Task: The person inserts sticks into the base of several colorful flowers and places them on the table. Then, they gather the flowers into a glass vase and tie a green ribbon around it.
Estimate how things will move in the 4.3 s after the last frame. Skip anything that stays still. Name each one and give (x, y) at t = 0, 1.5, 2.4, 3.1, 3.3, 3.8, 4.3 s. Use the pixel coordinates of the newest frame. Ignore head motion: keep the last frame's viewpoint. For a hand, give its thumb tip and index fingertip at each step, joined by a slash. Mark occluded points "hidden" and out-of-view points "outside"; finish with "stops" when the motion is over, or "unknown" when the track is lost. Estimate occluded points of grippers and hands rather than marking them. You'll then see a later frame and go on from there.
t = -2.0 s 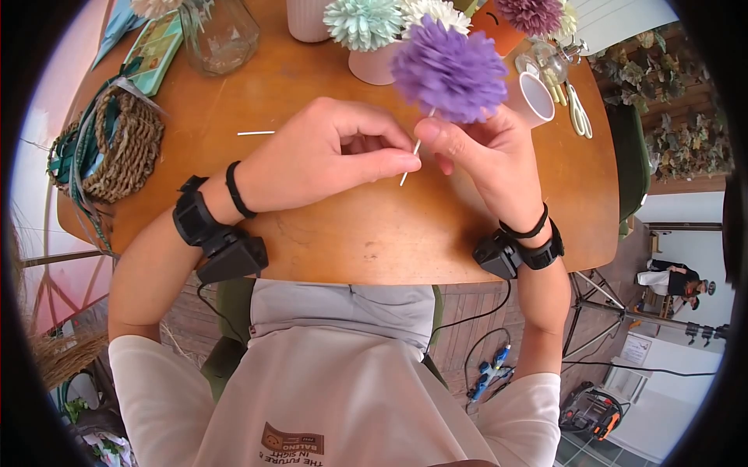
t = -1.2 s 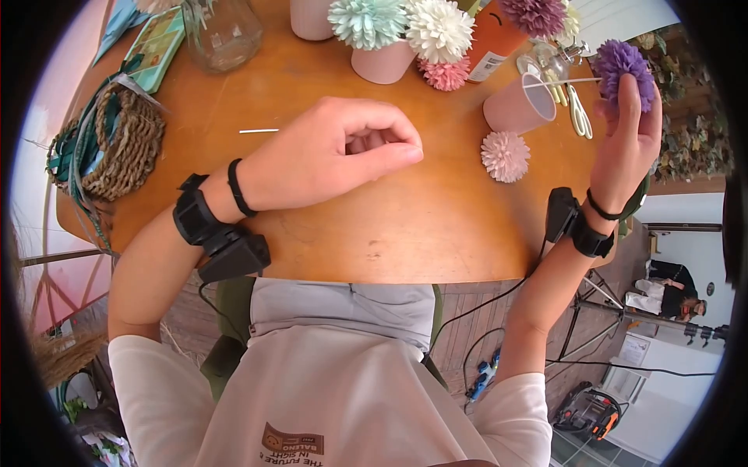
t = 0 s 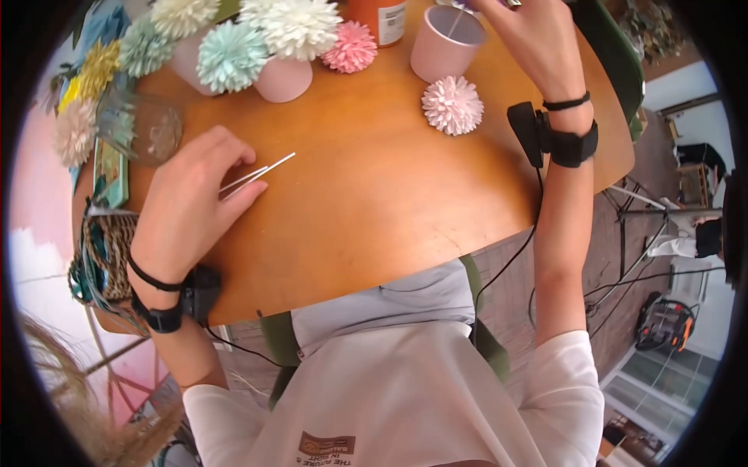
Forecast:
coral pink flower: (348, 47) (348, 47) (348, 47) (348, 47) (349, 137) (335, 150) (295, 98)
white stick: (244, 179) (375, 82) hidden (377, 64) (370, 45) (371, 60) (358, 69)
left hand: (250, 182)/(240, 164) (292, 154)/(297, 137) (298, 155)/(303, 143) (318, 179)/(319, 107) (328, 187)/(335, 129) (316, 175)/(317, 100) (232, 99)/(272, 71)
right hand: outside (371, 82)/(362, 75) (356, 50)/(352, 55) (368, 54)/(365, 80) (380, 26)/(353, 59) (357, 69)/(350, 67) (362, 74)/(338, 74)

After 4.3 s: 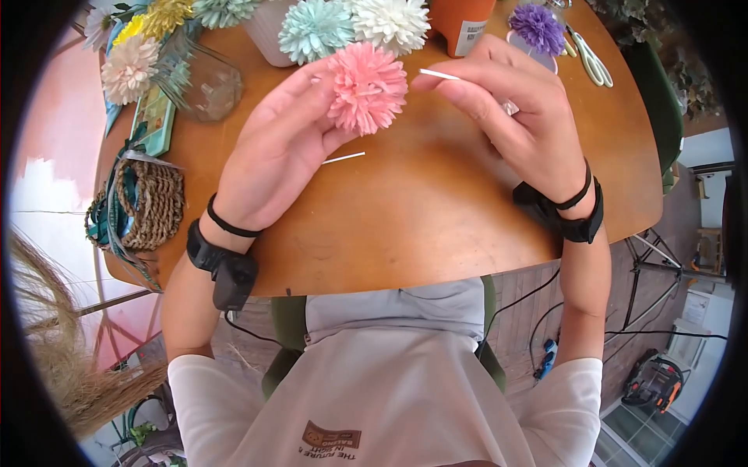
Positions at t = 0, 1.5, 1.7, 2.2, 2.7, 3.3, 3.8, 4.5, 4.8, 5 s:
coral pink flower: (366, 88) (346, 101) (350, 99) (356, 128) (351, 88) (452, 66) (555, 20) (514, 47) stops
white stick: (444, 76) (417, 107) (422, 101) (415, 133) (408, 163) (399, 120) (472, 60) hidden hidden hidden
left hand: (323, 73)/(361, 57) (339, 82)/(371, 72) (342, 87)/(364, 75) (350, 122)/(357, 105) (388, 168)/(408, 163) (384, 150)/(387, 144) (365, 121)/(381, 129) (363, 121)/(372, 135) (315, 87)/(342, 97) (285, 68)/(315, 80)
right hand: (456, 84)/(432, 77) (452, 125)/(452, 116) (448, 120)/(448, 109) (433, 139)/(437, 135) (440, 133)/(431, 131) (432, 134)/outside (571, 25)/outside (538, 31)/outside (424, 141)/(413, 119) (348, 171)/(351, 148)

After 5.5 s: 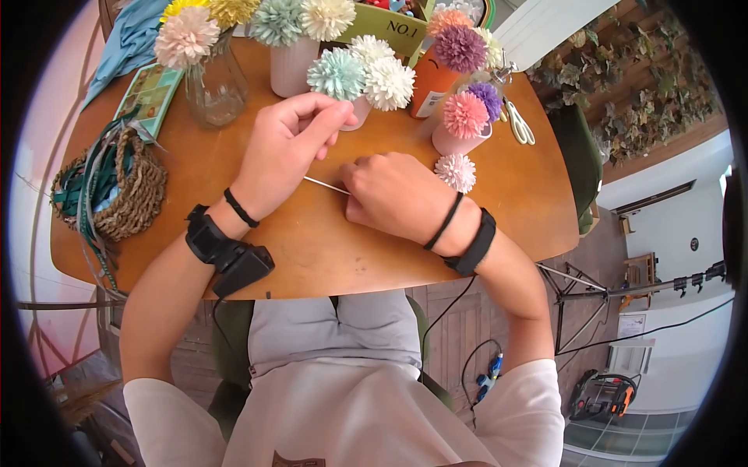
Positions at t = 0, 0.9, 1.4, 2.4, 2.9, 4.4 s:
pale pink flower: (455, 173) (409, 178) (365, 188) (337, 147) (320, 136) hidden
white stick: (327, 186) (442, 180) (380, 136) (422, 117) (397, 146) (385, 138)
left hand: (343, 109)/(352, 123) (373, 178)/(378, 153) (362, 206)/(373, 174) (345, 130)/(364, 121) (324, 119)/(349, 111) unknown
right hand: (360, 197)/(366, 190) (454, 193)/(454, 193) (403, 155)/(403, 154) (425, 133)/(411, 130) (419, 151)/(409, 155) (411, 147)/(399, 139)

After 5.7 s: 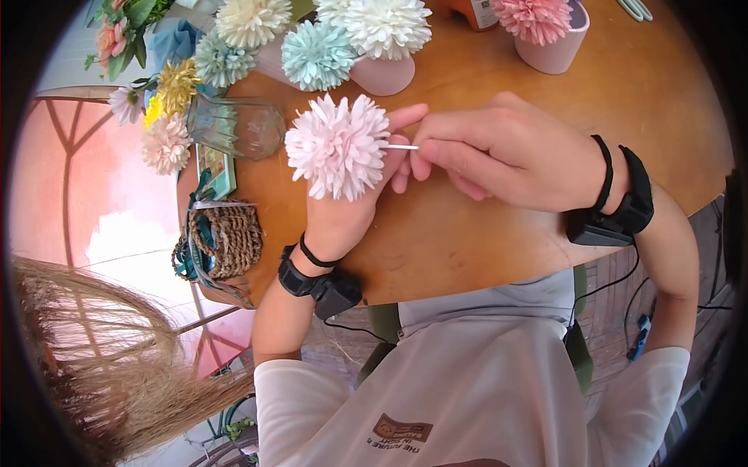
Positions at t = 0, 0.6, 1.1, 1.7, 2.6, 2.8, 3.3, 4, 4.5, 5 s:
pale pink flower: (338, 146) (377, 113) (477, 67) outside (591, 12) (592, 20) stops
white stick: (403, 147) (423, 158) (430, 173) hidden hidden hidden hidden hidden hidden hidden
glass vase with three flowers: (238, 127) (238, 127) (238, 127) (238, 127) (238, 127) (238, 127) (238, 127) (245, 134) (314, 173) (381, 159)
left hand: (404, 147)/(420, 112) (395, 145)/(413, 141) (417, 168)/(437, 164) (406, 152)/(428, 154) (405, 153)/(429, 155) (346, 126)/(374, 118) (230, 161)/(201, 149) (221, 118)/(202, 110) (294, 167)/(256, 145) (390, 208)/(320, 143)
right hand: (438, 150)/(438, 172) (434, 191)/(377, 52) (482, 118)/(439, 43) unknown

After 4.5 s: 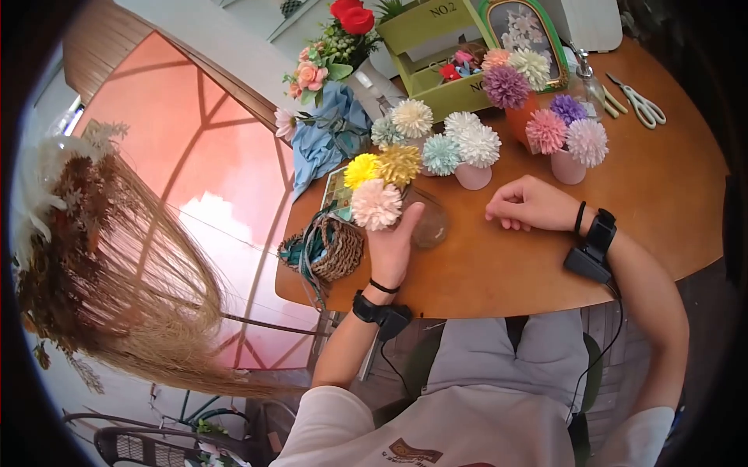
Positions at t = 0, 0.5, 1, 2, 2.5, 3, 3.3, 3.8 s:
glass vase with three flowers: (421, 219) (461, 219) (468, 218) (462, 213) stops
green ribbon: hidden hidden hidden hidden (294, 243) (284, 198) (251, 270) (348, 286)
left hand: (417, 207)/(397, 190) (460, 240)/(434, 199) (467, 237)/(447, 211) (297, 243)/(295, 243) (288, 234)/(287, 238) (229, 217)/(231, 216) (179, 256)/(187, 235) (321, 244)/(319, 240)
right hand: (491, 209)/(495, 224) (490, 235)/(496, 226) (493, 224)/(495, 204) (505, 195)/(500, 203) (505, 194)/(500, 202) (504, 193)/(499, 202) (501, 194)/(497, 196) (518, 222)/(524, 219)

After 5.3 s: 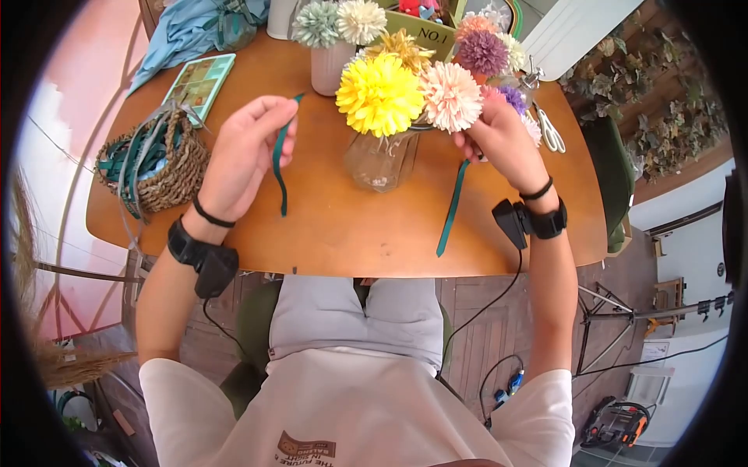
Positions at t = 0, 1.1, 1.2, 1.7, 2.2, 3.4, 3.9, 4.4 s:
green ribbon: (411, 127) (397, 160) (399, 156) (406, 160) (433, 160) (414, 162) (412, 158) (400, 142)
left hand: (287, 102)/(292, 114) (376, 181)/(379, 191) (371, 164)/(378, 181) (380, 137)/(394, 155) (396, 159)/(406, 178) (386, 149)/(389, 160) (382, 158)/(391, 153) (384, 155)/(375, 173)
right hand: (458, 113)/(453, 131) (405, 170)/(387, 196) (406, 170)/(391, 197) (421, 175)/(400, 194) (456, 198)/(439, 221) (437, 230)/(440, 226) (447, 191)/(441, 179) (430, 171)/(427, 165)

